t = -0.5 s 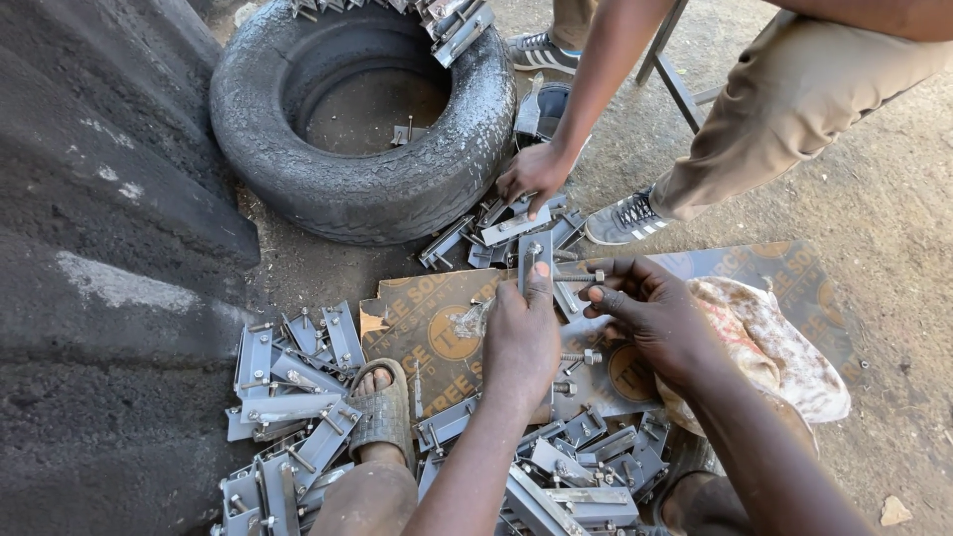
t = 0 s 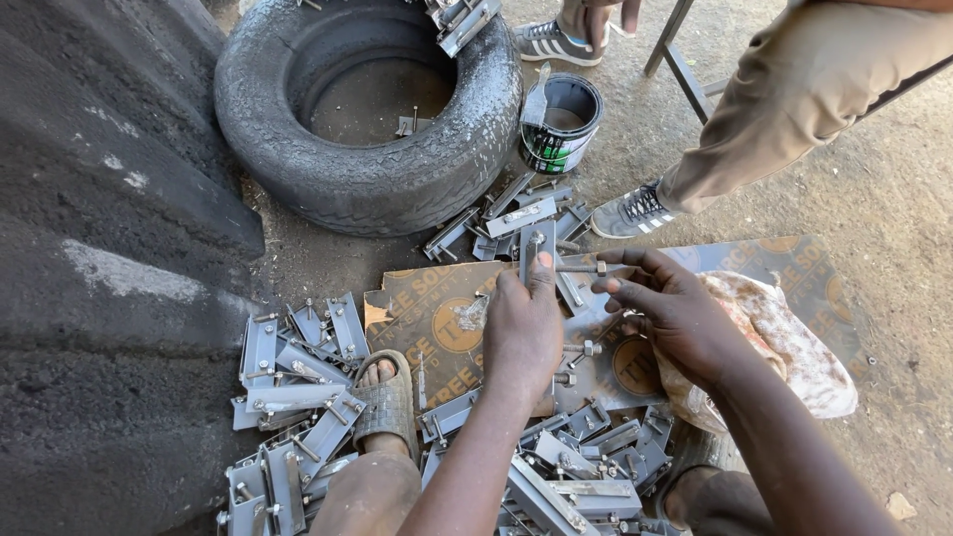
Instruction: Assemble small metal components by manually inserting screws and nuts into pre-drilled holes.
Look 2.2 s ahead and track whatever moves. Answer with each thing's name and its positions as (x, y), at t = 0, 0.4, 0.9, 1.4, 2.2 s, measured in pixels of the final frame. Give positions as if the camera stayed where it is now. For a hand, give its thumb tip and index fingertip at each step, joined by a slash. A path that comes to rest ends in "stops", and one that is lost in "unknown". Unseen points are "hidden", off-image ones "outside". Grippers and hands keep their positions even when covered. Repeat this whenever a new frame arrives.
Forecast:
right hand: (604, 284)/(601, 253) (598, 280)/(604, 266) (600, 274)/(611, 260) (620, 256)/(620, 290) (607, 274)/(618, 257)

